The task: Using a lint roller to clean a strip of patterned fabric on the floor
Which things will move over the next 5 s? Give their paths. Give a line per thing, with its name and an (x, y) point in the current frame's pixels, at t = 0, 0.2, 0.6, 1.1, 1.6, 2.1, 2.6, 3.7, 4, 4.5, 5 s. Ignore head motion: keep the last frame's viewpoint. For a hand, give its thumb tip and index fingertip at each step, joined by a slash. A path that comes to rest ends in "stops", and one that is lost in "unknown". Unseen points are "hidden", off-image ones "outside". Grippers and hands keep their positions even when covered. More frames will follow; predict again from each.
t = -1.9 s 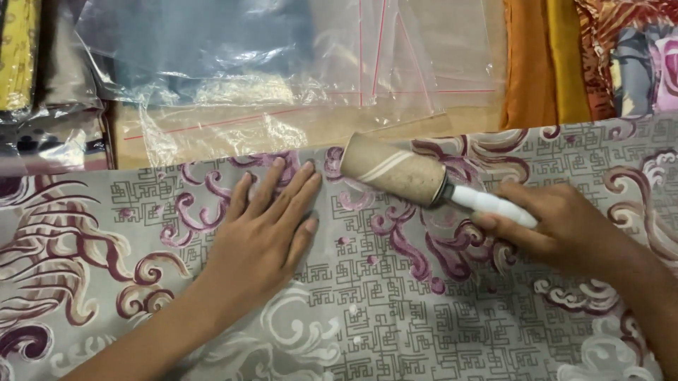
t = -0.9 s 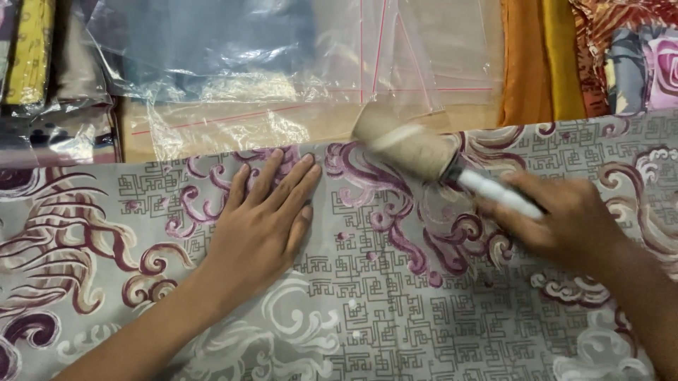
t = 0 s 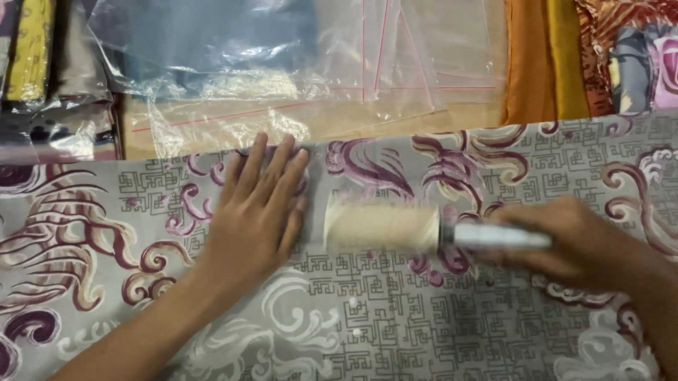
lint roller with white handle: (409, 229) (419, 176) (400, 361) (421, 187) (409, 280) (414, 182) (412, 331) (415, 177) (411, 214) (413, 290) (398, 243)
right hand: (498, 261)/(488, 249) (489, 231)/(485, 218) (495, 353)/(492, 331) (496, 227)/(482, 210) (506, 303)/(493, 295) (497, 234)/(489, 236) (506, 345)/(504, 336) (491, 192)/(496, 216) (490, 233)/(486, 250) (503, 271)/(509, 288) (476, 261)/(480, 270)

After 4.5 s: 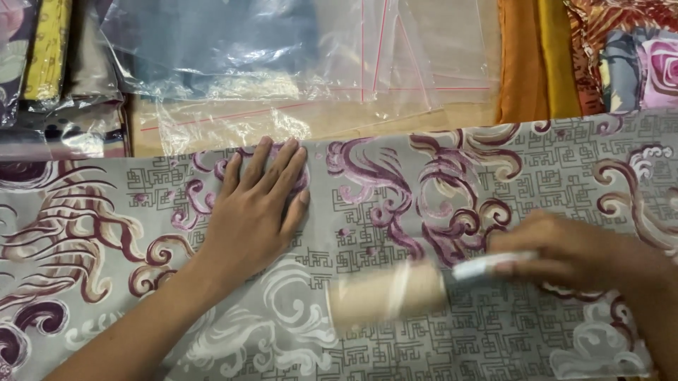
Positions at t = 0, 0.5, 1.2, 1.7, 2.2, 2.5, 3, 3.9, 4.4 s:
lint roller with white handle: (411, 289) (397, 243) (418, 193) (390, 304) (410, 201) (405, 340) (401, 211) (355, 187) (354, 152)
left hand: (304, 198)/(299, 148) (303, 198)/(300, 148) (304, 199)/(299, 150) (304, 198)/(300, 148) (302, 199)/(298, 148) (304, 199)/(300, 148) (300, 200)/(294, 148) (257, 217)/(197, 153) (246, 199)/(206, 151)
right hand: (499, 268)/(506, 287) (474, 260)/(478, 269) (475, 246)/(467, 230) (459, 324)/(467, 314) (468, 251)/(470, 231) (473, 360)/(483, 341) (463, 254)/(462, 240) (419, 192)/(422, 174) (417, 183)/(429, 158)

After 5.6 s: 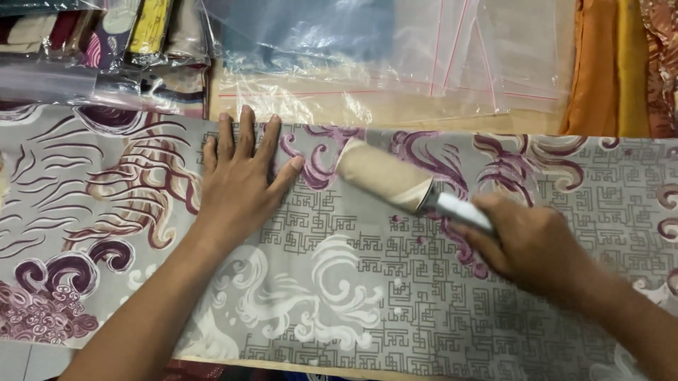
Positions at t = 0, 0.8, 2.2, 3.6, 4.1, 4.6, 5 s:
lint roller with white handle: (403, 184) (393, 200) (400, 193) (384, 226) (393, 373) (383, 251) (357, 326)
right hand: (465, 222)/(477, 203) (454, 240)/(457, 220) (453, 247)/(461, 225) (445, 266)/(458, 253) (424, 360)/(451, 365) (447, 278)/(468, 279) (436, 344)/(449, 337)

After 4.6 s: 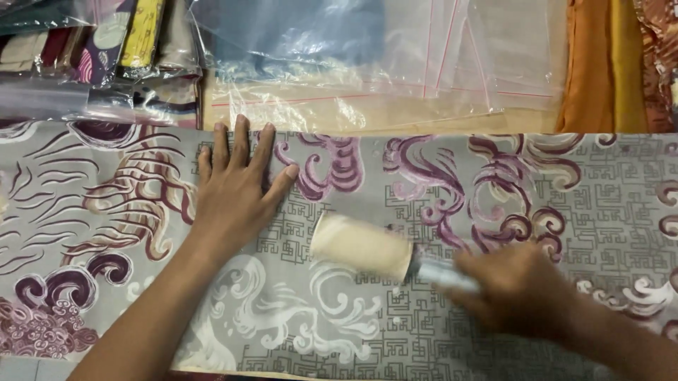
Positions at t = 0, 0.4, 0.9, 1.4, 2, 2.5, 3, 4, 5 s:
lint roller with white handle: (381, 254) (356, 331) (351, 364) (378, 249) (392, 230) (353, 367) (382, 370) (376, 329) (348, 146)
left hand: (292, 171)/(268, 128) (293, 172)/(269, 128) (293, 175)/(268, 129) (292, 174)/(267, 128) (293, 173)/(269, 128) (291, 174)/(267, 130) (292, 175)/(268, 130) (233, 146)/(203, 101) (217, 161)/(198, 117)
right hand: (446, 280)/(467, 280) (435, 348)/(449, 340) (422, 367)/(454, 358) (439, 283)/(461, 286) (452, 266)/(471, 255) (438, 352)/(451, 349) (474, 362)/(480, 366) (460, 357)/(473, 351) (403, 188)/(429, 184)

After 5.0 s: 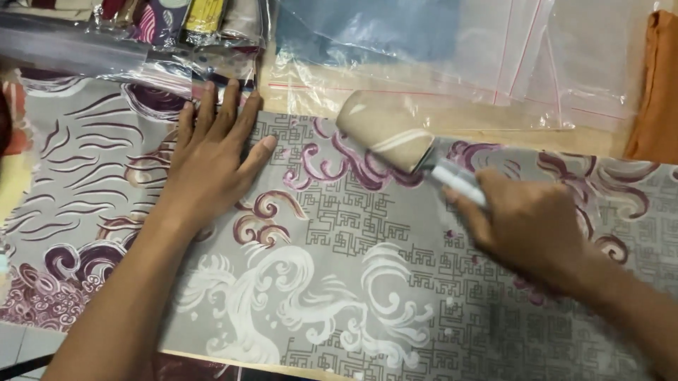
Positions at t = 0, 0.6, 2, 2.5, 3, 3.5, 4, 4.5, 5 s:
lint roller with white handle: (403, 143) (341, 284) (343, 355) (360, 272) (385, 217) (390, 192) (369, 227) (334, 308) (342, 148)
left hand: (271, 144)/(253, 96) (270, 143)/(253, 96) (272, 143)/(254, 95) (270, 144)/(253, 96) (270, 143)/(253, 95) (271, 143)/(254, 94) (269, 141)/(252, 94) (265, 139)/(247, 89) (256, 117)/(253, 103)
right hand: (458, 192)/(483, 192) (436, 301)/(459, 297) (416, 349)/(436, 326) (426, 289)/(455, 290) (452, 242)/(474, 249) (453, 230)/(470, 227) (443, 258)/(461, 260) (413, 311)/(435, 307) (400, 177)/(423, 165)

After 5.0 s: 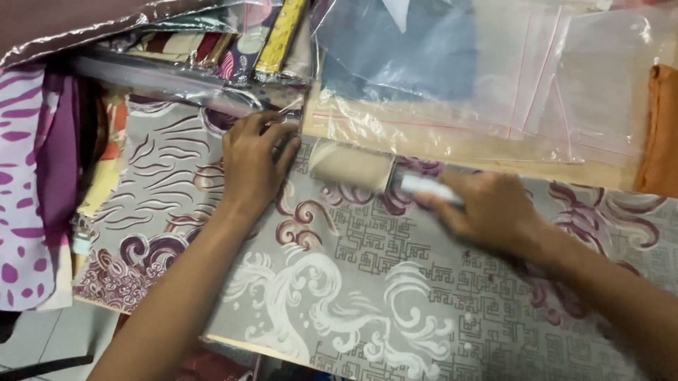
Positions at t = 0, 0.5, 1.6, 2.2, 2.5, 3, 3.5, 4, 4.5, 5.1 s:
lint roller with white handle: (371, 171) (376, 159) (303, 362) (304, 361) (368, 198) (323, 291) (316, 311) (377, 180) (310, 323) (306, 340)
right hand: (422, 200)/(443, 191) (422, 195)/(440, 191) (375, 359)/(402, 344) (378, 370)/(410, 360) (422, 241)/(443, 246) (391, 312)/(414, 309) (381, 326)/(402, 324) (423, 223)/(442, 223) (378, 334)/(410, 333) (377, 348)/(408, 343)

